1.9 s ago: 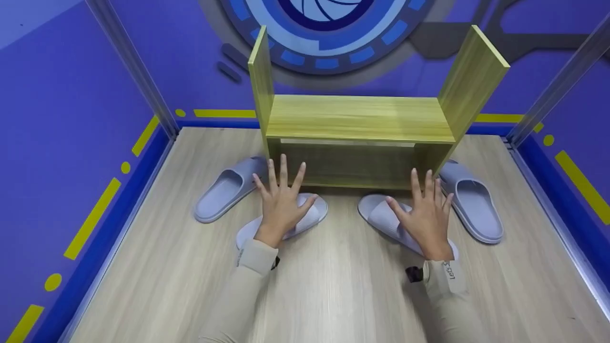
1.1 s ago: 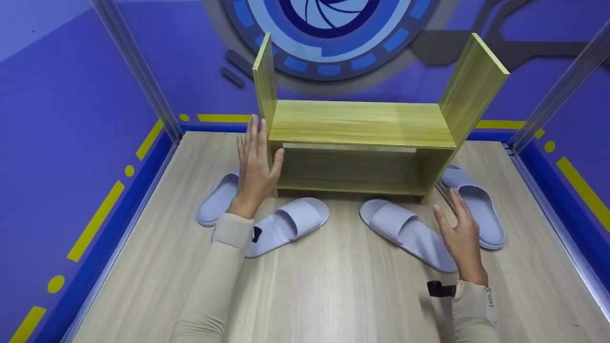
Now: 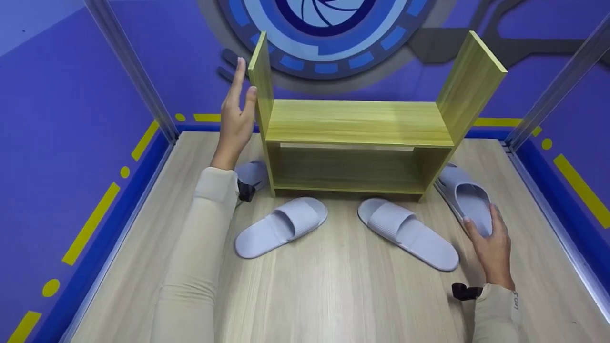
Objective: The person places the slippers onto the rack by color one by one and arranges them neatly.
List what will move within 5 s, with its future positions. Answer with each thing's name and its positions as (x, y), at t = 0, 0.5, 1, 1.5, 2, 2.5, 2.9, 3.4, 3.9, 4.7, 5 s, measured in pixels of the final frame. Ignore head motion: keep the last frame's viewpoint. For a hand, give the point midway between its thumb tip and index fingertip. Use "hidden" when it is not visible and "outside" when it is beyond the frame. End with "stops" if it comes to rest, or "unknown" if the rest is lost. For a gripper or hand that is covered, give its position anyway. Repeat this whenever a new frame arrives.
thick blue-gray slide slipper: (470, 202) (470, 202) (470, 202) (470, 202) (470, 202) (469, 203) (470, 204) (470, 206) (470, 208) (471, 214) (473, 217)
right hand: (482, 214) (492, 219) (492, 223) (488, 227) (487, 230) (488, 230) (488, 230) (491, 233) (491, 236) (495, 242) (497, 245)

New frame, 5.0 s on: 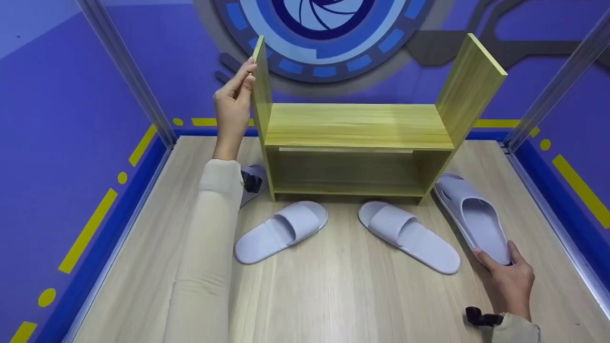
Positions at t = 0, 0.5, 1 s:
thick blue-gray slide slipper: (475, 219) (478, 226) (479, 234)
right hand: (499, 247) (507, 257) (510, 266)

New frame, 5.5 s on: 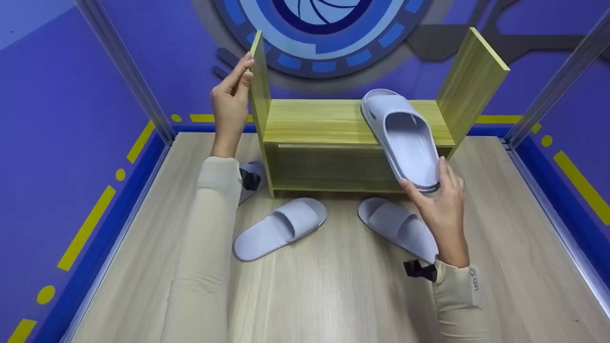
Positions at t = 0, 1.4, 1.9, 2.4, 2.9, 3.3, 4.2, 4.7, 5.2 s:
thick blue-gray slide slipper: (401, 138) (394, 122) (393, 119) stops
left hand: (258, 70) (258, 71) (258, 70) (258, 70) (258, 70) (258, 69) (253, 118) (246, 165) (230, 192)
right hand: (425, 174) (410, 151) (407, 147) (405, 142) (405, 142) (412, 143) (470, 105) (501, 84) (502, 75)

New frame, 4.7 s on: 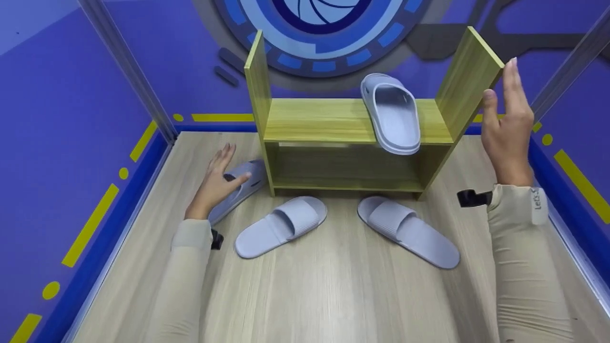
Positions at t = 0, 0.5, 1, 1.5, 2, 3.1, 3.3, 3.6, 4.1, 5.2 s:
thick blue-gray slide slipper: (235, 191) (235, 191) (235, 191) (238, 188) (236, 193) (225, 207) (220, 209) (218, 211) (216, 217) (254, 216)
left hand: (246, 163) (231, 190) (222, 202) (215, 209) (211, 214) (197, 225) (194, 227) (192, 230) (195, 232) (240, 222)

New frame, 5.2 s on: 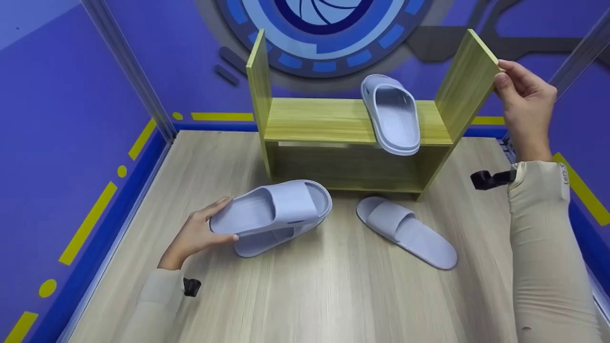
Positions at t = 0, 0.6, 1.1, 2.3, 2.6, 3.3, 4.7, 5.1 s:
thick blue-gray slide slipper: (272, 209) (284, 200) (297, 178) (308, 145) (311, 138) (316, 137) (332, 129) (335, 124)
left hand: (239, 221) (251, 213) (262, 196) (280, 170) (284, 164) (291, 162) (321, 159) (328, 155)

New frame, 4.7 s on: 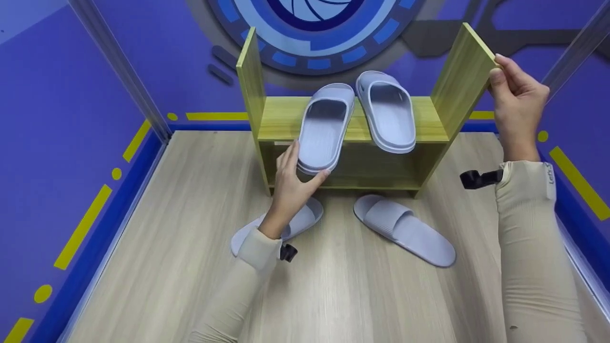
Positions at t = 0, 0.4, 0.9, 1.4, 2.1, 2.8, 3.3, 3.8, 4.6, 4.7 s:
thick blue-gray slide slipper: (326, 128) (329, 123) (332, 116) stops
left hand: (315, 159) (322, 154) (330, 146) (334, 142) unknown

